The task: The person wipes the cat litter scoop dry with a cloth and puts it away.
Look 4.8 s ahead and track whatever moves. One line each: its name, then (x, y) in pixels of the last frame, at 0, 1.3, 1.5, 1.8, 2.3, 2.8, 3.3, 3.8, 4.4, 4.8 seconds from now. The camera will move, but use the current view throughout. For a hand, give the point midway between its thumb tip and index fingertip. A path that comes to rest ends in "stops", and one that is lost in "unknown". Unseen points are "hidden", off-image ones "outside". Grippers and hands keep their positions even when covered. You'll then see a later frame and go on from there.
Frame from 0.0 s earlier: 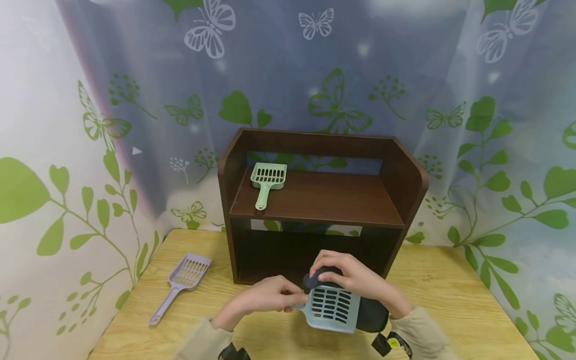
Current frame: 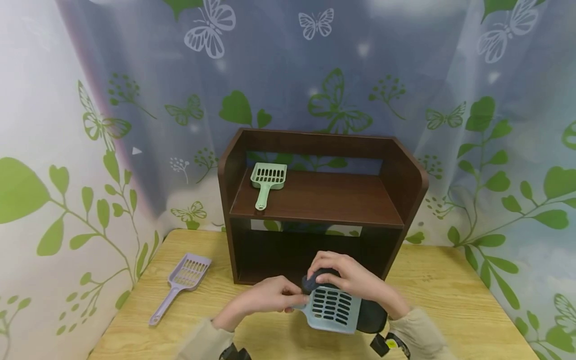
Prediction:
light blue litter scoop: (326, 308) (313, 275) (310, 265) (309, 259) (311, 258) (316, 260) (317, 268) (321, 279) (320, 230) (319, 189)
dark gray cloth: (363, 308) (334, 307) (327, 301) (320, 300) (308, 318) (322, 298) (326, 298) (332, 306) (347, 297) (348, 299)
left hand: (298, 298) (296, 277) (297, 272) (299, 269) (304, 268) (306, 272) (305, 275) (304, 278) (298, 241) (306, 201)
right hand: (311, 274) (341, 253) (344, 252) (338, 256) (326, 272) (345, 252) (341, 247) (340, 243) (348, 252) (348, 254)

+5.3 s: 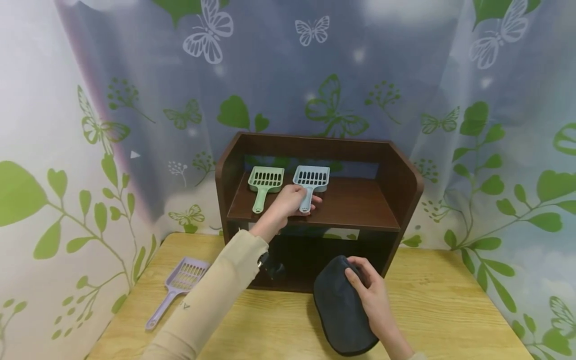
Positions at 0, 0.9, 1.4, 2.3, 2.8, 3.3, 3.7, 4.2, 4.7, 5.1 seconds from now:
lavender litter scoop: (183, 283) (183, 283) (183, 283) (183, 283) (183, 283) (183, 283) (178, 287) (182, 289) (208, 299) (211, 300)
left hand: (309, 190) (310, 204) (305, 194) (221, 187) (177, 235) (165, 282) (177, 289) (179, 295) (202, 304) (206, 306)
right hand: (342, 259) (337, 263) (336, 263) (336, 262) (333, 264) (331, 265) (333, 265) stops

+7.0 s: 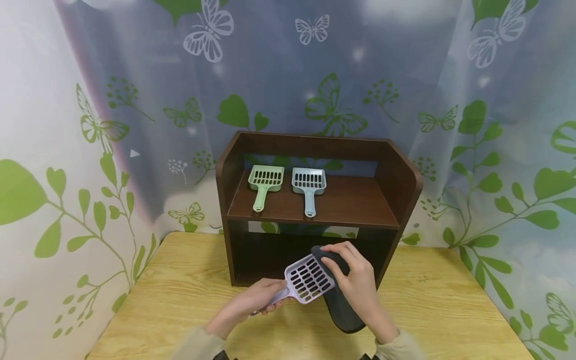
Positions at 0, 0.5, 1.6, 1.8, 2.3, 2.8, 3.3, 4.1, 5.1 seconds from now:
lavender litter scoop: (303, 282) (299, 283) (311, 279) (310, 280) (308, 273) (311, 278) (303, 276) (308, 273) (311, 265)
dark gray cloth: (340, 297) (341, 262) (347, 294) (346, 301) (354, 314) (354, 273) (346, 261) (344, 279) (332, 308)
left hand: (290, 282) (299, 279) (300, 279) (298, 280) (294, 276) (301, 281) (300, 276) (293, 277) (298, 269)
right hand: (321, 251) (302, 270) (328, 256) (328, 262) (338, 265) (318, 260) (305, 267) (330, 271) (345, 257)

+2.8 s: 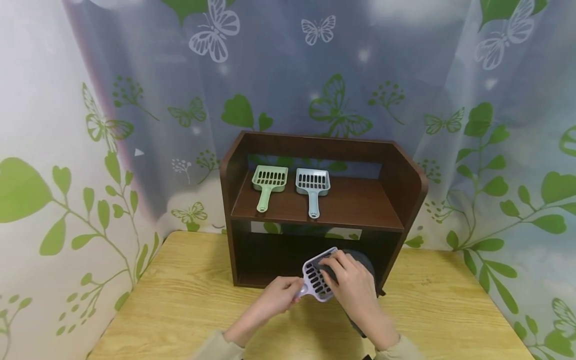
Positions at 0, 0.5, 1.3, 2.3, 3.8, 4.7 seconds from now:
lavender litter scoop: (314, 279) (306, 277) (311, 274) (314, 266) (322, 281) (321, 309)
dark gray cloth: (357, 275) (350, 263) (347, 281) (335, 310) (345, 308) (347, 298)
left hand: (304, 282) (303, 278) (296, 278) (301, 270) (302, 283) (297, 300)
right hand: (321, 262) (308, 269) (333, 273) (349, 259) (346, 250) (305, 276)

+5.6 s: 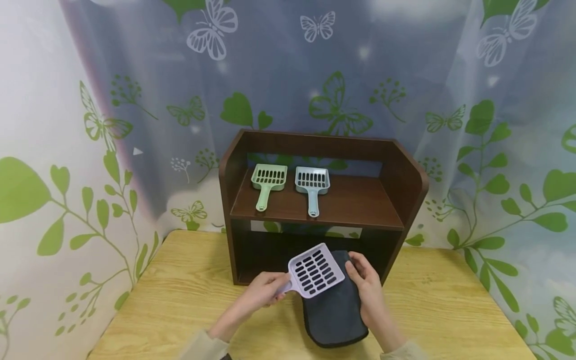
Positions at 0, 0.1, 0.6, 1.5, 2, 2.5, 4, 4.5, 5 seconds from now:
lavender litter scoop: (310, 274) (310, 272) (312, 262) (314, 261) (316, 268) (322, 283) (319, 280) (329, 274) (353, 250)
dark gray cloth: (335, 305) (330, 304) (323, 298) (315, 312) (327, 299) (338, 309) (368, 307) (393, 313) (414, 322)
left hand: (293, 277) (294, 275) (302, 272) (307, 273) (306, 281) (307, 290) (304, 284) (312, 279) (332, 257)
right hand: (341, 253) (343, 253) (342, 258) (335, 266) (349, 253) (344, 247) (373, 258) (389, 265) (408, 275)

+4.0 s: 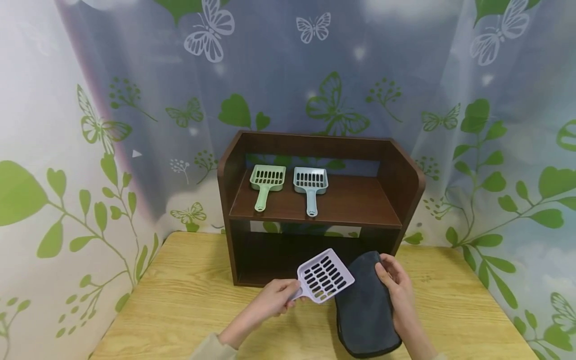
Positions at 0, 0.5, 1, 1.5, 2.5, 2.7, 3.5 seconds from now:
lavender litter scoop: (319, 279) (328, 273) (351, 249) (362, 200) (361, 187) stops
dark gray cloth: (367, 305) (392, 311) (413, 319) (407, 327) (417, 320) (417, 320) hidden
left hand: (303, 283) (311, 278) (330, 256) (342, 211) (363, 194) (363, 197) unknown
right hand: (371, 256) (388, 264) (406, 273) (396, 286) (387, 315) (386, 316) unknown

